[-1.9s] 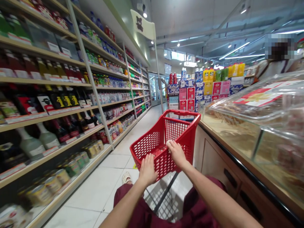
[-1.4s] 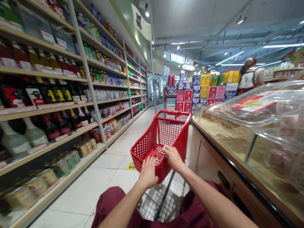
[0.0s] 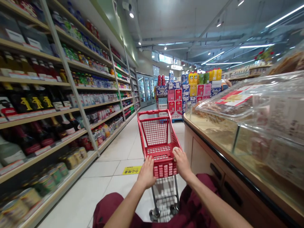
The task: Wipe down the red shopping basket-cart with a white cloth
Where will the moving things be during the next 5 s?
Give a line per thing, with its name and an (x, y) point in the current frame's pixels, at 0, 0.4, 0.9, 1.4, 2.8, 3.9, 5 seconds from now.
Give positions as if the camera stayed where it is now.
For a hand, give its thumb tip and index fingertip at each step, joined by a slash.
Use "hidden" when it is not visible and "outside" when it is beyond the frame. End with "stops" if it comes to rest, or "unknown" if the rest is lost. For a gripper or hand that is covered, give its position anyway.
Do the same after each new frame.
small white cloth: (175, 150) (177, 150) (167, 153) (153, 158) (177, 148) (172, 153) (160, 174)
left hand: (154, 177)/(153, 159) (155, 177)/(152, 160) (149, 176)/(146, 158) (146, 176)/(146, 157) (148, 179)/(150, 161) (145, 178)/(148, 161) (145, 177)/(149, 160)
right hand: (172, 159)/(167, 153) (174, 158)/(169, 153) (169, 161)/(163, 154) (158, 166)/(152, 159) (178, 155)/(173, 150) (175, 159)/(169, 156) (163, 181)/(156, 177)

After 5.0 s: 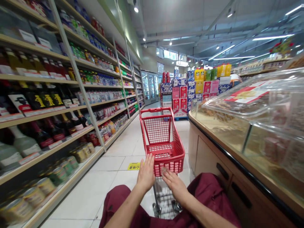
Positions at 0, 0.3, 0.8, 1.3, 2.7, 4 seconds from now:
small white cloth: (164, 170) (171, 161) (179, 164) (187, 155) (174, 149) (171, 150)
left hand: (150, 172)/(153, 156) (158, 174)/(161, 157) (160, 174)/(162, 157) (158, 175)/(161, 158) (154, 173)/(156, 157) (156, 175)/(157, 157)
right hand: (167, 176)/(160, 172) (175, 173)/(168, 168) (184, 172)/(176, 166) (192, 167)/(184, 158) (175, 156)/(170, 150) (173, 159)/(167, 151)

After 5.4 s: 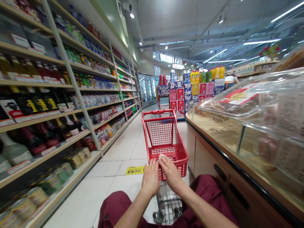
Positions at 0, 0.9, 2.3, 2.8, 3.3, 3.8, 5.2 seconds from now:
red shopping basket-cart: (164, 145) (164, 143) (150, 150) (148, 150) (146, 151) (147, 153) (151, 154)
small white cloth: (162, 157) (175, 153) (174, 157) (176, 152) (166, 149) (176, 149) (179, 148)
left hand: (157, 179)/(158, 161) (153, 172)/(153, 159) (150, 167)/(152, 152) (141, 162)/(145, 147) (145, 166)/(145, 149) (149, 167)/(149, 151) (145, 163)/(143, 147)
right hand: (169, 166)/(162, 157) (180, 163)/(172, 153) (179, 161)/(173, 157) (181, 160)/(175, 153) (174, 157)/(166, 149) (183, 158)/(176, 149) (183, 155)/(177, 147)

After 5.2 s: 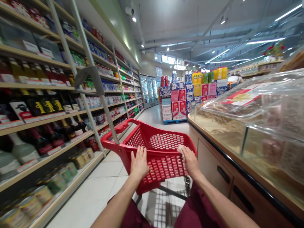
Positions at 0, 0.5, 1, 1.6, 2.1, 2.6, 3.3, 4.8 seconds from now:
small white cloth: (181, 149) (175, 148) (154, 146) (157, 146) (169, 145) (184, 147) (199, 149) (166, 155)
left hand: (147, 164)/(145, 148) (147, 163)/(146, 148) (135, 157)/(136, 144) (129, 153)/(133, 140) (141, 158)/(144, 145) (146, 163)/(147, 147) stops
right hand: (185, 157)/(179, 148) (180, 155)/(174, 147) (158, 152)/(152, 144) (156, 149)/(150, 143) (171, 150)/(167, 144) (190, 156)/(183, 147) (201, 160)/(194, 151) (173, 168)/(165, 160)

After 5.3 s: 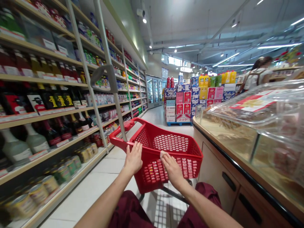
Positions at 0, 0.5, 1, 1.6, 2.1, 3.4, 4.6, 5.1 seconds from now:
small white cloth: (162, 154) (151, 164) (135, 146) (138, 161) (153, 149) (186, 166) (200, 165) (181, 155)
left hand: (140, 160)/(142, 145) (132, 157)/(136, 143) (123, 148)/(125, 137) (119, 152)/(125, 139) (138, 155)/(141, 143) (153, 161)/(153, 146) (150, 163)/(151, 147) (150, 163)/(152, 148)
right hand: (168, 167)/(160, 160) (156, 168)/(148, 162) (141, 157)/(133, 151) (140, 163)/(135, 158) (158, 162)/(151, 155) (190, 169)/(182, 162) (206, 172)/(197, 162) (187, 166)/(180, 158)

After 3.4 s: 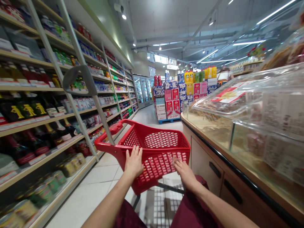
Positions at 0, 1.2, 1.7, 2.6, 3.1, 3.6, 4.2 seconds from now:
small white cloth: (175, 161) (188, 158) (169, 151) (155, 160) (146, 156) (137, 153) (111, 152)
left hand: (142, 162)/(141, 147) (139, 165)/(139, 148) (139, 165)/(139, 149) (139, 167)/(139, 150) (133, 164)/(134, 148) (124, 163)/(127, 148) (101, 161)/(105, 147)
right hand: (179, 164)/(171, 158) (194, 164)/(185, 155) (176, 161)/(169, 154) (160, 165)/(151, 160) (153, 164)/(144, 159) (143, 164)/(135, 159) (119, 165)/(111, 160)

